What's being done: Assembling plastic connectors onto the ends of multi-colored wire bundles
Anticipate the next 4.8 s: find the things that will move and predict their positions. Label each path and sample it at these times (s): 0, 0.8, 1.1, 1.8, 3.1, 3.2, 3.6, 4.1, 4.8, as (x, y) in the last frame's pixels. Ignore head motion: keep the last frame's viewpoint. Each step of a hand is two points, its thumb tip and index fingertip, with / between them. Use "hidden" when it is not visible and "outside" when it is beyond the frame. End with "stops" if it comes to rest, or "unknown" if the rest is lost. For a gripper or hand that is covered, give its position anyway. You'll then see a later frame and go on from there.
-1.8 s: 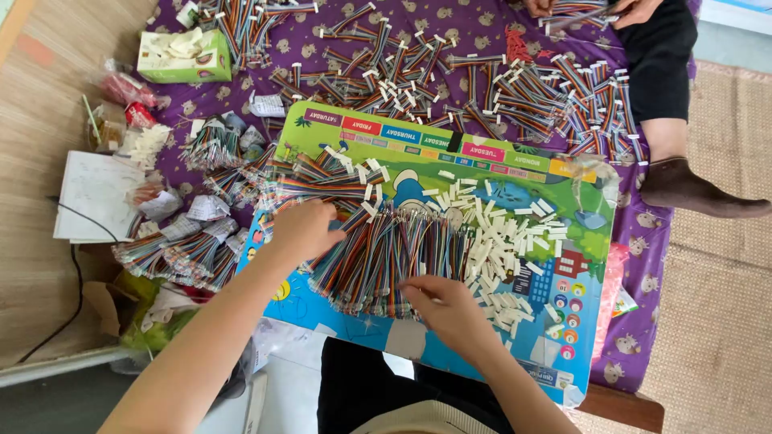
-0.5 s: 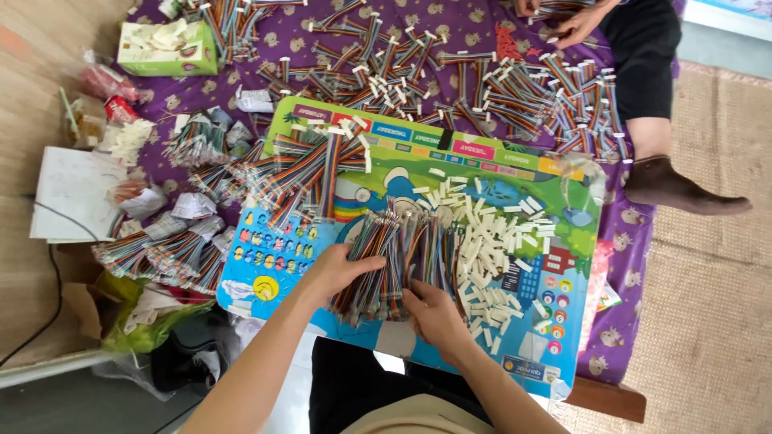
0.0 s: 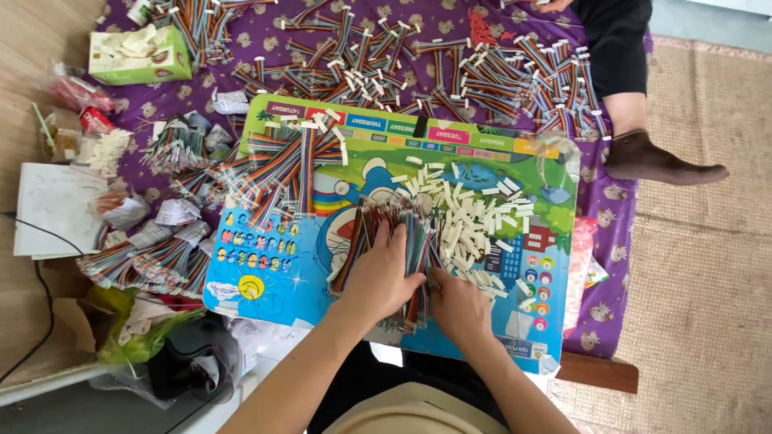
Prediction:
pile of multicolored wire bundles: (388, 259) (407, 264) stops
rainbow ribbon cable: hidden hidden (417, 244) (427, 201) (491, 223) (478, 245) (578, 214) (474, 205) (464, 208)
handful of white plastic connectors: (492, 229) (494, 230) (494, 235) (496, 241) (526, 321) (518, 325) (554, 299) (496, 296) (506, 294)
left hand: (423, 278)/(401, 226) (414, 309)/(394, 308) (401, 265)/(393, 272) (406, 214)/(412, 200) (418, 231)/(428, 236) (430, 266)/(423, 267) (426, 281)/(414, 264) (437, 224)/(423, 208) (472, 257)/(485, 243)
right hand: (438, 288)/(431, 274) (466, 222)/(472, 211) (470, 217)/(480, 222) (503, 219)/(480, 208) (494, 289)/(519, 310) (481, 282)/(495, 299) (559, 273)/(551, 295) (474, 266)/(468, 264) (466, 289)/(460, 291)

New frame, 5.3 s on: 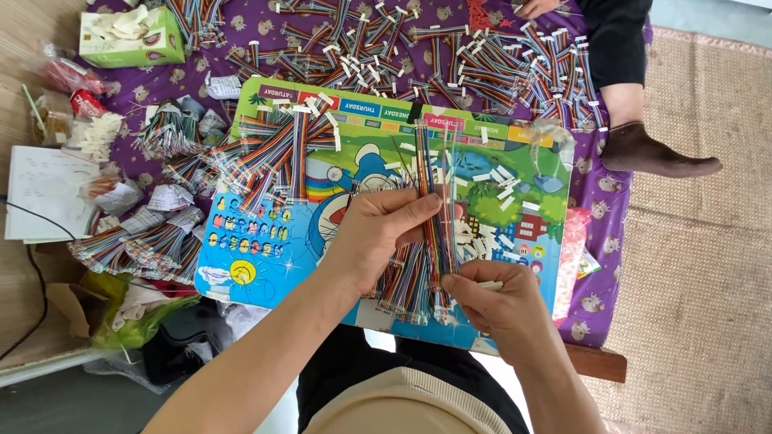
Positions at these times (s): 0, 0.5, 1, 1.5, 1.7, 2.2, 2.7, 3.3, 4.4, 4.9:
rainbow ribbon cable: (434, 203) (439, 212) (420, 238) (403, 305) (406, 307) (391, 311) (386, 314) (379, 305) (355, 298) (356, 298)
handful of white plastic connectors: (487, 287) (483, 287) (477, 313) (484, 278) (483, 283) (479, 287) (474, 296) (466, 291) (481, 313) (480, 315)
white plastic connector: hidden hidden hidden hidden hidden hidden hidden (449, 263) (436, 290) (435, 296)
left hand: (437, 202)/(452, 197) (450, 251)/(466, 253) (424, 174)/(441, 177) (462, 269)/(450, 291) (459, 267)/(450, 289) (447, 271)/(446, 280) (442, 271)/(446, 283) (430, 270)/(437, 278) (420, 302)/(417, 312) (421, 303)/(406, 316)
right hand: (446, 277)/(459, 300) (440, 282)/(453, 303) (430, 310)/(432, 325) (463, 232)/(451, 248) (462, 237)/(452, 257) (458, 241)/(451, 262) (452, 249)/(442, 263) (458, 266)/(431, 233) (447, 298)/(438, 283) (445, 304)/(435, 291)

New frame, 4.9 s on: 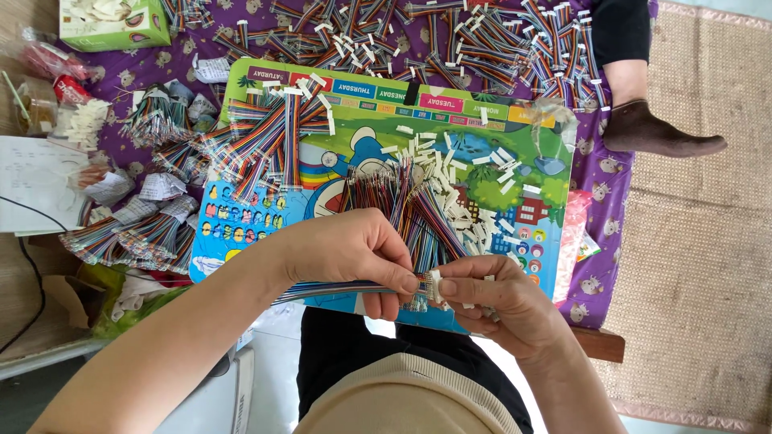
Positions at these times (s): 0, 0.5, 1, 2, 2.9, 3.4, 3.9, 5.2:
rainbow ribbon cable: (352, 287) (346, 290) (345, 293) (343, 301) (338, 297) (338, 296) (347, 284) (292, 175)
handful of white plastic connectors: (480, 301) (481, 296) (472, 288) (474, 289) (455, 295) (457, 294) (461, 284) (507, 318)
white plastic connector: (434, 283) (430, 283) (427, 288) (430, 290) (417, 291) (416, 291) (420, 277) (343, 159)
left hand: (420, 291)/(404, 305) (417, 292)/(399, 305) (414, 300)/(398, 308) (416, 299)/(400, 315) (407, 296)/(384, 325) (404, 295)/(391, 317) (401, 284)/(381, 302) (468, 287)/(471, 301)
right hand: (444, 291)/(434, 278) (438, 288)/(429, 278) (435, 291)/(428, 284) (434, 293)/(431, 286) (414, 297)/(418, 292) (413, 296)/(415, 293) (421, 283)/(422, 276) (472, 289)/(482, 302)

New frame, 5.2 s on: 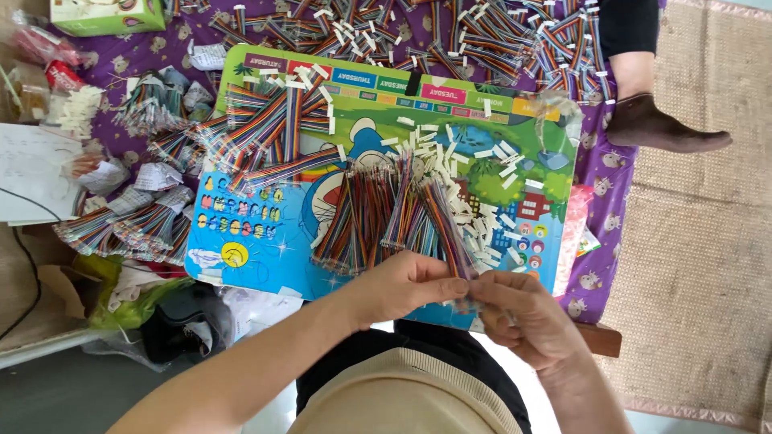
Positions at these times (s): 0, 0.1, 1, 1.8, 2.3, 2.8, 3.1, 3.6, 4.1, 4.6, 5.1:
handful of white plastic connectors: (508, 317) (498, 321) (512, 339) (505, 306) (491, 322) (489, 293) (497, 296) (488, 300) (488, 303) (483, 298) (478, 287)
rainbow ribbon cable: (451, 241) (462, 231) (456, 241) (442, 209) (425, 234) (405, 312) (411, 315) (396, 316) (397, 317) (386, 312) (395, 307)
left hand: (469, 286)/(472, 300) (463, 274)/(469, 294) (430, 233)/(451, 253) (466, 278)/(481, 267) (423, 182)/(437, 183) (464, 272)/(452, 292) (457, 280)/(464, 286) (450, 278)/(459, 285) (451, 284)/(461, 292) (445, 276)/(450, 284) (445, 282)/(452, 290)
right hand: (473, 287)/(482, 301) (467, 286)/(462, 297) (474, 307)/(474, 329) (454, 291)/(447, 309) (439, 311)/(447, 337) (462, 245)/(448, 248) (469, 247)/(481, 281) (464, 248)/(452, 276) (459, 251)/(447, 265) (484, 233)/(434, 251) (459, 257)/(451, 237)

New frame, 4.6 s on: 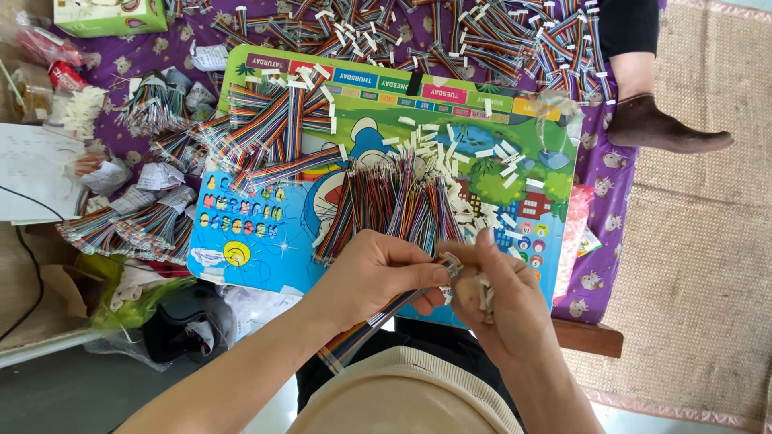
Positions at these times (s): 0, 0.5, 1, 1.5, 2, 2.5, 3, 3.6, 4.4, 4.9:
handful of white plastic connectors: (485, 297) (480, 286) (477, 286) (495, 294) (501, 294) (490, 290) (492, 293) (496, 287) (491, 292) (488, 287)
rainbow ribbon cable: (388, 310) (397, 305) (396, 301) (378, 277) (378, 297) (361, 300) (360, 298) stops
white plastic connector: hidden (465, 247) (480, 252) (454, 269) (453, 261) (449, 286) (451, 294) (447, 287) (442, 296) (441, 286)
left hand: (448, 275)/(452, 282) (448, 280)/(455, 288) (448, 277)/(454, 282) (442, 255)/(445, 271) (437, 267)/(441, 286) (429, 297)/(422, 314) (434, 301)/(418, 318) (430, 294)/(414, 308) (427, 301)/(410, 315) (426, 297)/(411, 314)
right hand: (487, 231)/(436, 249) (462, 256)/(453, 236) (454, 238)/(446, 239) (462, 265)/(452, 254) (465, 273)/(453, 243) (457, 298)/(443, 272) (458, 303)/(452, 282) (455, 293)/(449, 276) (446, 300)/(444, 284) (446, 292)/(439, 273)

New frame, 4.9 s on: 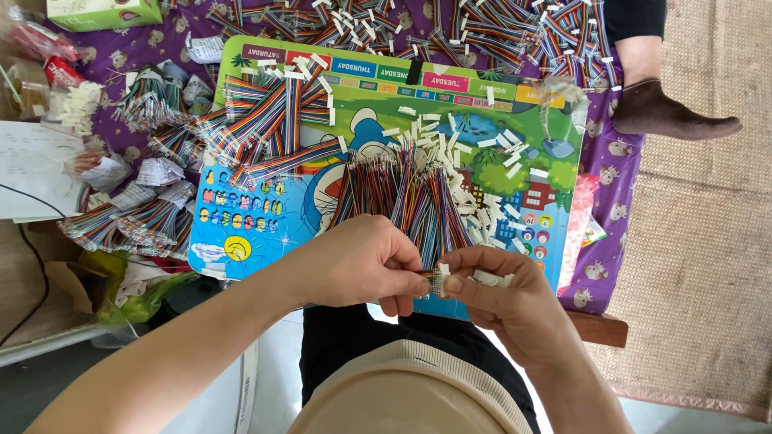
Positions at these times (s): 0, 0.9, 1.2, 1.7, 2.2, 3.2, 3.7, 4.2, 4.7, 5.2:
handful of white plastic connectors: (491, 278) (486, 284) (482, 284) (467, 284) (476, 284) (481, 286) (472, 286) (472, 280) (485, 282) (486, 282)
white plastic connector: (444, 278) (439, 283) (437, 283) (425, 287) (434, 287) (436, 283) (429, 281) (431, 273) (442, 278) (443, 280)
left hand: (429, 290)/(414, 307) (428, 289)/(417, 311) (419, 281)/(395, 303) (409, 291)/(392, 316) (417, 284)/(400, 306) (417, 282)/(408, 301) (418, 279)/(407, 295) (417, 281)/(405, 291) (420, 267)/(426, 266) (421, 270)/(413, 278)
right hand: (449, 285)/(441, 265) (441, 288)/(439, 277) (437, 288)/(438, 277) (425, 292)/(423, 277) (436, 293)/(433, 284) (439, 289)/(438, 276) (430, 288)/(431, 277) (433, 277)/(432, 268) (446, 281)/(442, 269) (449, 285)/(444, 269)

